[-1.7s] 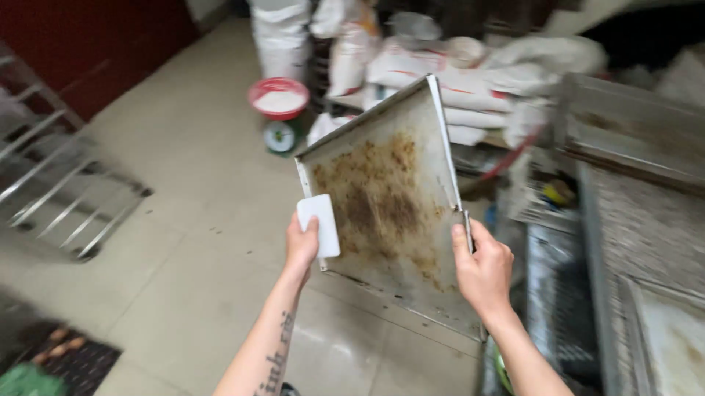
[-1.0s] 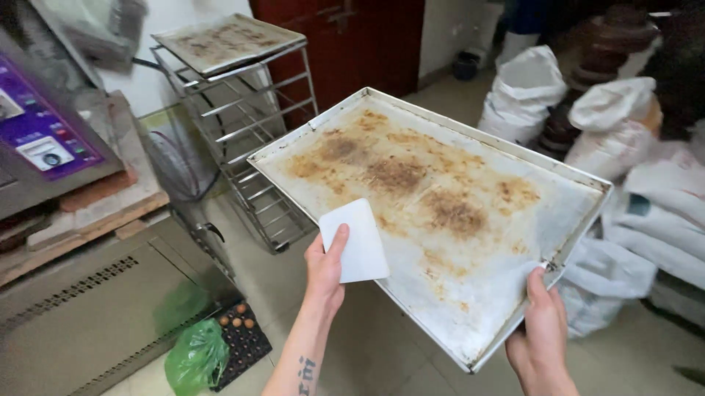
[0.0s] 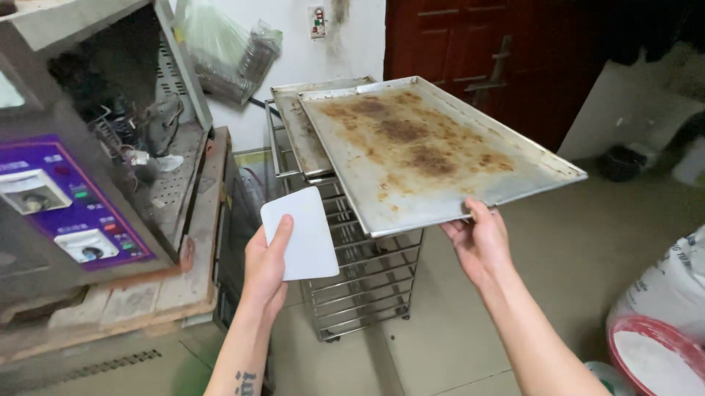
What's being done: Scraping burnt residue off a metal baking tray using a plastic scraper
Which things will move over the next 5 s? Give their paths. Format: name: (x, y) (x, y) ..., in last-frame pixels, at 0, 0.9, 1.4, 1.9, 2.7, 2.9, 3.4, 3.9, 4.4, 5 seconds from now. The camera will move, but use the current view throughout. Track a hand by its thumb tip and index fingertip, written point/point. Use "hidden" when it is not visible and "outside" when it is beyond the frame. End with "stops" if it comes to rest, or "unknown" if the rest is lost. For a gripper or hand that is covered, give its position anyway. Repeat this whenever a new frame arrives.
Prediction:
metal baking tray with dark brown patches: (419, 143) (346, 113) hidden hidden hidden hidden hidden hidden hidden hidden
white plastic scraper: (301, 234) (377, 195) outside hidden hidden hidden hidden hidden hidden hidden
left hand: (291, 216)/(295, 218) (376, 180)/(376, 183) outside unknown
right hand: (466, 197)/(467, 195) (429, 196)/(428, 199) outside unknown

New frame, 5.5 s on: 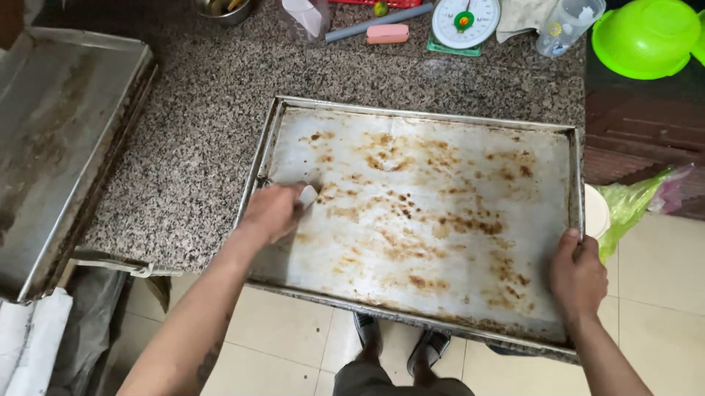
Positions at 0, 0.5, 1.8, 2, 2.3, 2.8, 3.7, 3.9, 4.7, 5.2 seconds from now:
white plastic scraper: (300, 205) (310, 209) (318, 234) (453, 248) (352, 237) (428, 248) (425, 218) (419, 204) (429, 209) (419, 204)
left hand: (305, 212)/(303, 212) (300, 220)/(297, 222) (330, 228)/(315, 224) (472, 260)/(461, 255) (361, 230)/(347, 225) (445, 253)/(431, 250) (432, 226)/(419, 226) (429, 213)/(416, 212) (430, 229)/(420, 224) (426, 215)/(411, 209)
right hand: (574, 232)/(572, 245) (563, 229)/(583, 225) (570, 229)/(585, 220) (572, 230)/(583, 221) (577, 232)/(588, 221) (572, 232)/(588, 220) (569, 231)/(585, 221) (576, 232)/(586, 219) (578, 232)/(583, 222) (583, 238)/(585, 226)

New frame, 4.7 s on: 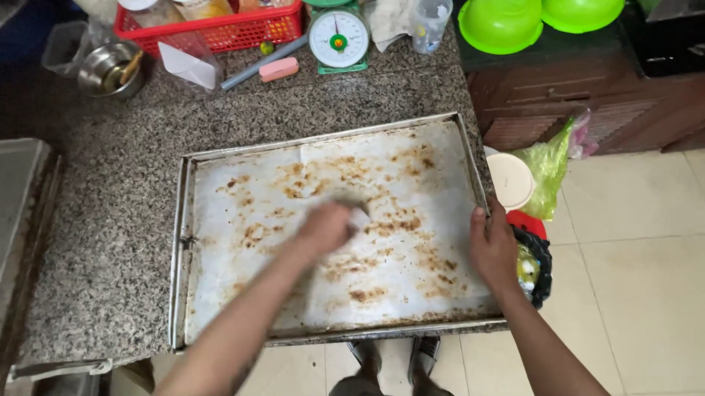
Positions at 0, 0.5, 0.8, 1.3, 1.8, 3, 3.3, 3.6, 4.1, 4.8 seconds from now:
white plastic scraper: (354, 222) (340, 221) (377, 228) (415, 228) (427, 228) (426, 231) (442, 243) (424, 240) (439, 253) (429, 265)
left hand: (358, 240)/(351, 238) (349, 230)/(336, 227) (381, 242)/(373, 243) (422, 242)/(412, 238) (429, 247)/(420, 242) (435, 245)/(421, 241) (447, 261)/(437, 255) (432, 255)/(420, 253) (447, 262)/(438, 255) (443, 275)/(431, 264)
right hand: (479, 208)/(487, 196) (485, 212)/(489, 200) (487, 209)/(490, 197) (474, 213)/(474, 210) (478, 213)/(477, 211) (479, 212)/(477, 209) (483, 210)/(479, 208) (480, 213)/(476, 210) (481, 208)/(477, 206) (482, 205)/(480, 204)

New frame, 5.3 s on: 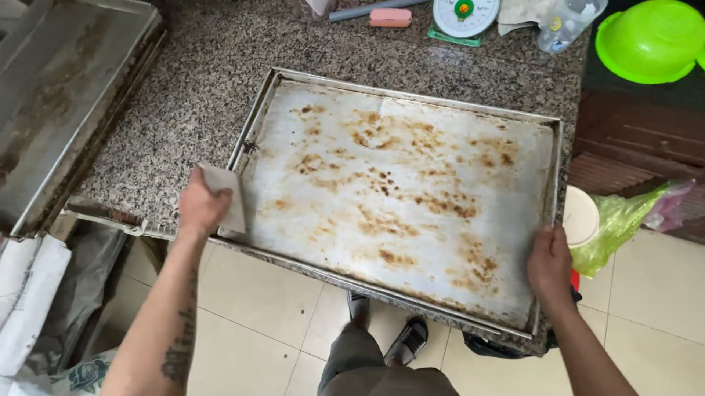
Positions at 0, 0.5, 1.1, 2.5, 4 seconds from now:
white plastic scraper: (224, 199) (351, 170) (440, 170) (339, 108) (361, 122)
left hand: (237, 193)/(215, 180) (358, 174)/(347, 172) (436, 193)/(441, 177) (345, 108)/(346, 107) (357, 119)/(362, 126)
right hand: (548, 225)/(543, 227) (550, 229)/(537, 242) (552, 233)/(541, 246) (548, 236)/(535, 248) (543, 236)/(530, 248)

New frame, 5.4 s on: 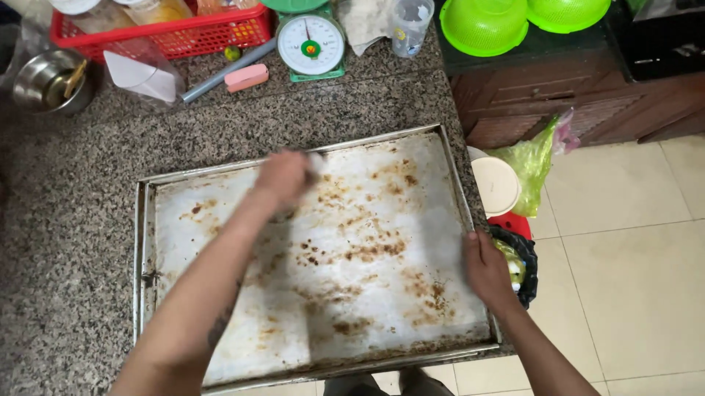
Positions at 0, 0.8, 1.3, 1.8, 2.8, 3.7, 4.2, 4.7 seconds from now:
white plastic scraper: (308, 173) (349, 182) (319, 197) (362, 216) (365, 249) (183, 213) (354, 179) (414, 148)
left hand: (309, 186)/(307, 185) (360, 186)/(359, 172) (336, 200)/(329, 183) (368, 223)/(363, 215) (392, 259)/(371, 237) (184, 207)/(172, 199) (354, 177)/(351, 178) (407, 153)/(422, 143)

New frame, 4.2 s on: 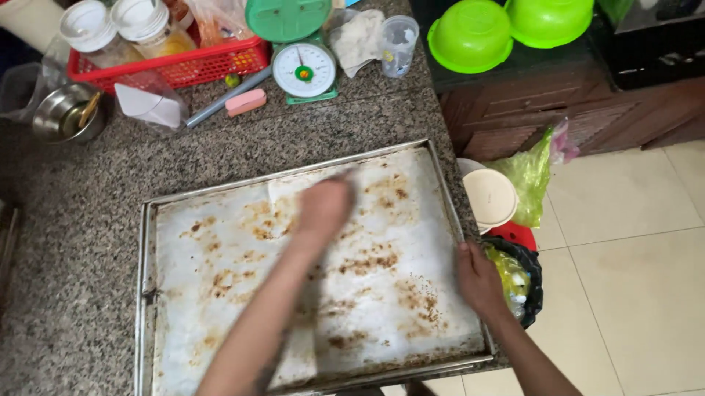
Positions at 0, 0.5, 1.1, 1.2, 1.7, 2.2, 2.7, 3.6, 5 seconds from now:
white plastic scraper: (345, 192) (403, 161) (428, 261) (434, 257) (423, 300) (428, 306) (363, 278) (450, 336) (568, 306)
metal baking tray with scattered burnt specks: (308, 273) (301, 269) (302, 269) (302, 269) (306, 274) (304, 289) (306, 294) (299, 291) (331, 284)
left hand: (344, 191)/(343, 192) (397, 166)/(411, 156) (436, 282)/(444, 287) (427, 250)/(429, 256) (401, 266)/(396, 270) (408, 302)/(430, 290) (366, 281)/(367, 258) (455, 341)/(469, 304) (573, 292)/(555, 277)
right hand: (460, 244)/(456, 243) (465, 245)/(456, 245) (501, 274)/(489, 277) (504, 304)/(493, 306) (487, 335)/(483, 325) (484, 351)/(452, 371) (478, 369)/(450, 380) (483, 370)/(455, 380) (653, 352)/(619, 314)

